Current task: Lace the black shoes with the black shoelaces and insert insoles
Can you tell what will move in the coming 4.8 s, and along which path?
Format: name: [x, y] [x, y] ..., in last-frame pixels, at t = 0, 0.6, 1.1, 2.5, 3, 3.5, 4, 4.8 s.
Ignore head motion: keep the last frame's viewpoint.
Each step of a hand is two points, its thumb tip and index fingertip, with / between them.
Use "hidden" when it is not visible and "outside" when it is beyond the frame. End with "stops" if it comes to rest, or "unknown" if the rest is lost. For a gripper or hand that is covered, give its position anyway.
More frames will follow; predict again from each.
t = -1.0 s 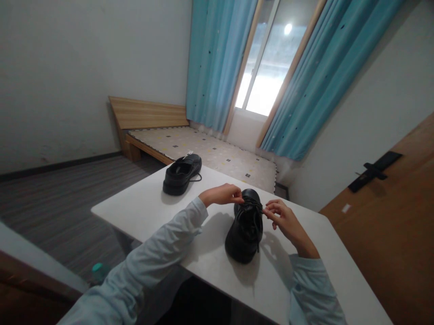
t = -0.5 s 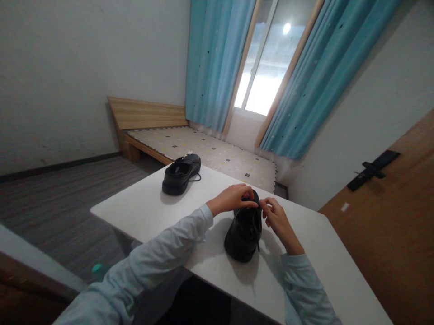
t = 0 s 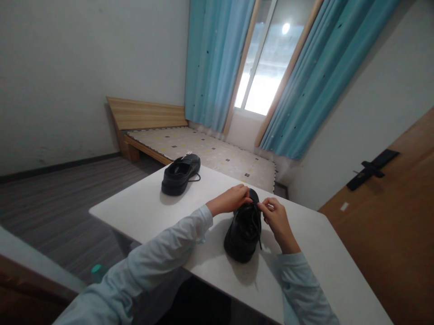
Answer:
left hand: [251, 200]/[247, 200] [242, 201]/[238, 202] [237, 204]/[233, 204] [249, 222]/[252, 219] [251, 216]/[249, 218] [252, 217]/[248, 217] [253, 210]/[256, 207] [261, 199]/[260, 196]
right hand: [257, 202]/[263, 210] [260, 209]/[264, 216] [260, 211]/[265, 219] [259, 225]/[271, 221] [261, 226]/[262, 221] [266, 228]/[262, 223] [290, 208]/[284, 208] [255, 204]/[256, 202]

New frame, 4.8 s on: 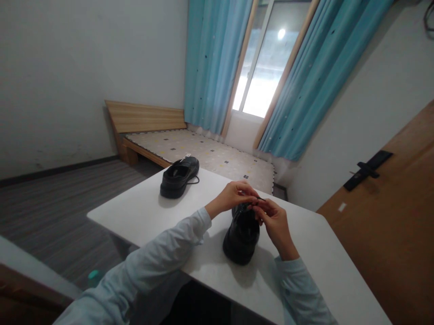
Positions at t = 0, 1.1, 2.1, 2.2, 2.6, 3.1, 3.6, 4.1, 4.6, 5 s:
black threaded shoelace: [254, 202] [259, 209] [256, 204] [256, 204] [256, 199] [253, 201] [249, 205] [247, 208] stops
left hand: [258, 201]/[258, 197] [259, 216]/[259, 210] [251, 205]/[248, 202] [250, 198]/[246, 197] [251, 183]/[250, 192] [246, 178]/[243, 186] [240, 174]/[235, 181] [237, 175]/[229, 181] [231, 184]/[225, 185] [236, 183]/[229, 186]
right hand: [253, 206]/[254, 204] [260, 204]/[262, 205] [269, 200]/[265, 201] [270, 199]/[266, 202] [274, 199]/[270, 202] [278, 199]/[274, 204] [279, 197]/[276, 207] [271, 203]/[270, 210] [266, 210]/[267, 216] [270, 206]/[268, 213]

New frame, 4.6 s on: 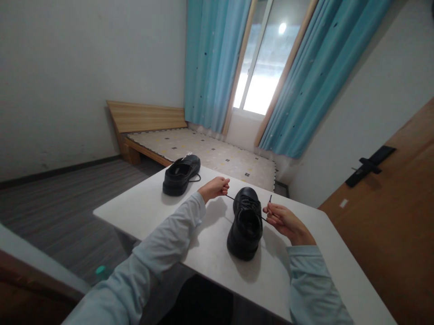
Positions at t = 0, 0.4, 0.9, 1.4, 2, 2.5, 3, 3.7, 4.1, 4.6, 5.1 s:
black threaded shoelace: [247, 206] [247, 205] [251, 202] [251, 202] [249, 206] [250, 208] [250, 205] [252, 201] [253, 200] [257, 204] [254, 202]
left hand: [232, 180]/[227, 182] [237, 180]/[230, 183] [248, 199]/[246, 198] [247, 201]/[246, 199] [245, 205]/[243, 201] [244, 205]/[242, 203] [240, 204]/[243, 202] [239, 194]/[244, 200] [243, 196]/[248, 198] [254, 201]/[253, 202] [252, 201]/[252, 199]
right hand: [267, 204]/[268, 211] [270, 201]/[269, 208] [255, 203]/[257, 203] [255, 202]/[258, 205] [256, 213]/[264, 216] [260, 217]/[263, 220] [257, 209]/[248, 209] [259, 208]/[249, 200] [261, 208]/[251, 201] [259, 206]/[250, 203] [255, 207]/[249, 201]

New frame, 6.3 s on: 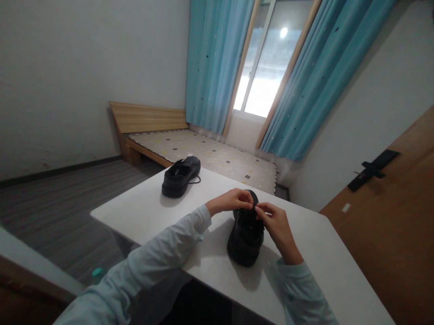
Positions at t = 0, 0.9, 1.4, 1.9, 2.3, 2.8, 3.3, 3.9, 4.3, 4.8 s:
left hand: [254, 210]/[252, 207] [250, 207]/[249, 208] [251, 209]/[247, 207] [250, 208]/[246, 209] [246, 208]/[243, 208] [242, 210]/[238, 210] [240, 210]/[237, 210] [237, 183]/[235, 188] [235, 189]/[235, 190] [231, 194]/[231, 195]
right hand: [254, 207]/[253, 208] [258, 208]/[260, 212] [255, 208]/[259, 213] [259, 206]/[262, 215] [261, 210]/[264, 217] [260, 214]/[264, 222] [259, 216]/[263, 223] [272, 200]/[272, 200] [261, 207]/[259, 208] [234, 238]/[230, 222]

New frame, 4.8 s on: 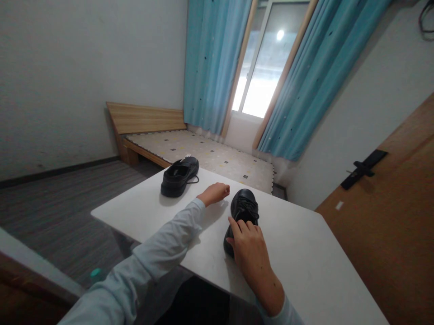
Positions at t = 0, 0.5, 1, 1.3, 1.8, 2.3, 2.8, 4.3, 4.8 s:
black laced shoe: [242, 222] [246, 221] [283, 217] [308, 227] [319, 234] [318, 229] [325, 233] stops
black unlaced shoe: [179, 177] [179, 177] [179, 177] [179, 177] [179, 177] [179, 177] [179, 177] [212, 188] [237, 204]
black threaded shoelace: [248, 208] [250, 208] [287, 205] [314, 215] [326, 222] [323, 216] [330, 223] stops
left hand: [228, 193]/[229, 194] [227, 196]/[227, 197] [226, 196]/[227, 198] [226, 197]/[227, 198] [226, 197]/[226, 199] [225, 196]/[226, 199] [226, 195]/[227, 197] [228, 192]/[228, 193] [261, 218]/[260, 213]
right hand: [231, 234]/[227, 219] [238, 233]/[232, 228] [283, 225]/[278, 218] [307, 232]/[304, 222] [323, 242]/[323, 231] [317, 231]/[319, 224] [243, 212]/[239, 210] [250, 216]/[243, 212] [263, 201]/[256, 197]

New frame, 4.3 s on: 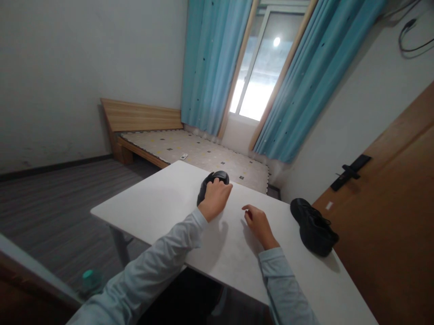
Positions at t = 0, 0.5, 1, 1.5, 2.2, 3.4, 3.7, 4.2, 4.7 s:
black unlaced shoe: [212, 187] [236, 202] [249, 218] [253, 224] [252, 222] [241, 228] [241, 228] [251, 214] [252, 215]
gray insole: hidden [220, 209] [220, 209] [224, 202] [227, 197] [256, 236] [255, 245] [254, 260] [243, 265]
left hand: [228, 191]/[228, 192] [259, 215]/[258, 210] [273, 235]/[271, 224] [250, 195]/[248, 190] [229, 203]/[224, 188] [258, 219]/[255, 206] [258, 224]/[252, 214] [251, 212]/[258, 207] [263, 219]/[267, 220]
right hand: [247, 214]/[241, 210] [260, 200]/[254, 196] [266, 211]/[264, 201] [267, 217]/[264, 204] [263, 214]/[263, 200] [271, 202]/[268, 196] [264, 205]/[268, 194] [262, 209]/[259, 202] [265, 213]/[261, 204]

